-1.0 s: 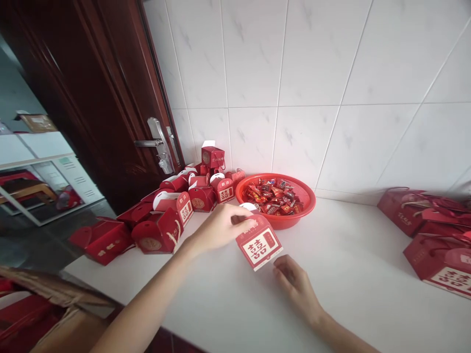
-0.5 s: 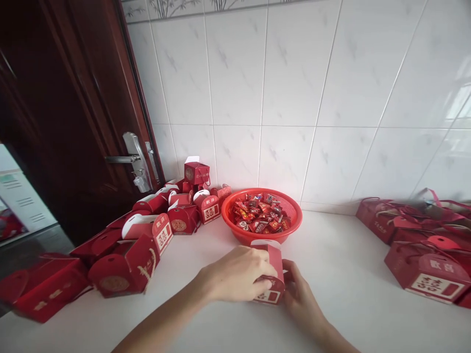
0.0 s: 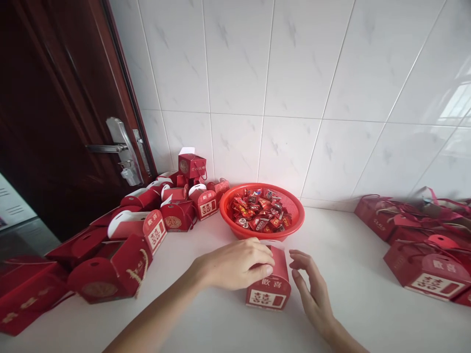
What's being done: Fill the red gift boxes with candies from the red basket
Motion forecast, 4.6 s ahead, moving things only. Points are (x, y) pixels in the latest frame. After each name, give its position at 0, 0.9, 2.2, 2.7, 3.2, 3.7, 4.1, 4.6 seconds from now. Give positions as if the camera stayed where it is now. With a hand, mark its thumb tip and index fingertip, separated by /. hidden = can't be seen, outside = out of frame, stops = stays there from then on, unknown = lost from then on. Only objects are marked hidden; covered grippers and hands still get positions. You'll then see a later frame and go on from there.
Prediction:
red gift box with white interior: (269, 277) (273, 272) (276, 275) (268, 280) (260, 284) (262, 284) (262, 283) (259, 280)
left hand: (274, 268)/(270, 284) (282, 321)/(285, 282) (282, 316)/(261, 290) (267, 299)/(256, 288) (262, 307)/(260, 274) (268, 302)/(254, 273) (270, 291)/(247, 280) (265, 278)/(244, 274)
right hand: (296, 268)/(289, 260) (277, 264)/(263, 273) (291, 272)/(289, 270) (283, 291)/(284, 280) (281, 295)/(272, 277) (278, 292)/(267, 271) (276, 284)/(267, 267) (275, 273)/(270, 261)

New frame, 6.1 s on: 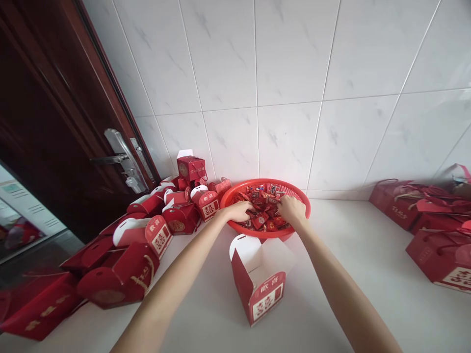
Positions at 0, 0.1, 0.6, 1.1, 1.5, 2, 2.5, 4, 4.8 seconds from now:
handful of wrapped candies: hidden hidden hidden hidden (273, 205) (274, 201) (269, 205) (274, 206) (289, 194)
left hand: (246, 217)/(257, 214) (243, 214)/(256, 214) (251, 224)/(254, 223) (261, 219)/(252, 220) (253, 197)/(251, 204) (256, 193)/(252, 201) (247, 190)/(251, 191) (252, 192)/(252, 197) (259, 213)/(261, 210)
right hand: (281, 203)/(278, 205) (284, 203)/(280, 206) (280, 204)/(279, 206) (273, 207)/(275, 207) (273, 207)/(276, 209) (271, 207)/(265, 202) (276, 207)/(270, 207) (273, 202)/(272, 204) (284, 187)/(286, 191)

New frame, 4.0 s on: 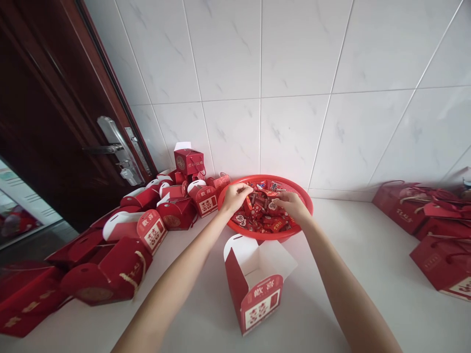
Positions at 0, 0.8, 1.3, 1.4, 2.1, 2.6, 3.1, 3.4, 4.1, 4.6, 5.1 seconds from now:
handful of wrapped candies: (274, 204) (291, 193) (296, 190) (297, 190) (295, 190) (291, 192) (289, 192) (287, 193) (288, 192) (287, 193) (282, 196)
left hand: (252, 189)/(252, 194) (258, 211)/(260, 207) (257, 208)/(259, 207) (256, 201)/(257, 205) (256, 200)/(259, 197) (265, 197)/(258, 196) (264, 195)/(262, 187) (261, 194)/(262, 190) (256, 208)/(260, 201) (264, 202)/(268, 189) (264, 188)/(265, 183)
right hand: (274, 201)/(272, 203) (286, 185)/(288, 189) (293, 187)/(296, 188) (294, 187)/(297, 187) (293, 186)/(295, 187) (288, 189)/(290, 189) (285, 190)/(286, 190) (283, 190)/(284, 190) (284, 191)/(287, 192) (281, 189)/(283, 190) (275, 195)/(276, 193)

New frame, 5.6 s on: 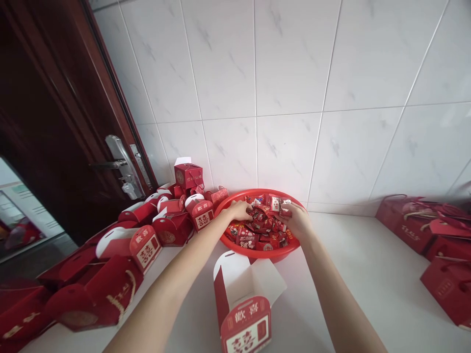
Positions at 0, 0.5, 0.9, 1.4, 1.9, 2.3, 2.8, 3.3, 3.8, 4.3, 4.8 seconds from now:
left hand: (251, 220)/(253, 215) (258, 208)/(254, 209) (257, 220)/(248, 217) (255, 227)/(250, 224) (258, 207)/(247, 210) (262, 205)/(246, 208) (262, 214)/(248, 216) (252, 226)/(264, 222) (264, 213)/(259, 218) (265, 205)/(265, 210) (267, 208)/(263, 216)

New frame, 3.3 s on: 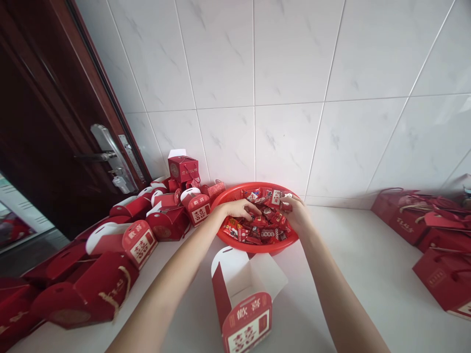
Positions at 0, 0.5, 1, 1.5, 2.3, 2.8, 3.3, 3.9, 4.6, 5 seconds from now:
left hand: (250, 220)/(262, 217) (262, 207)/(257, 213) (263, 199)/(263, 204) (265, 202)/(261, 210) unknown

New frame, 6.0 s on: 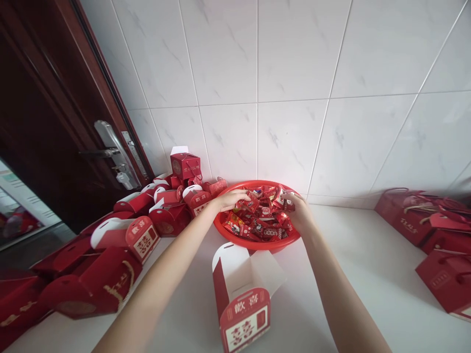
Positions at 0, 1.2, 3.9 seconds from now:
left hand: (252, 201)/(255, 200) (260, 204)/(266, 203) unknown

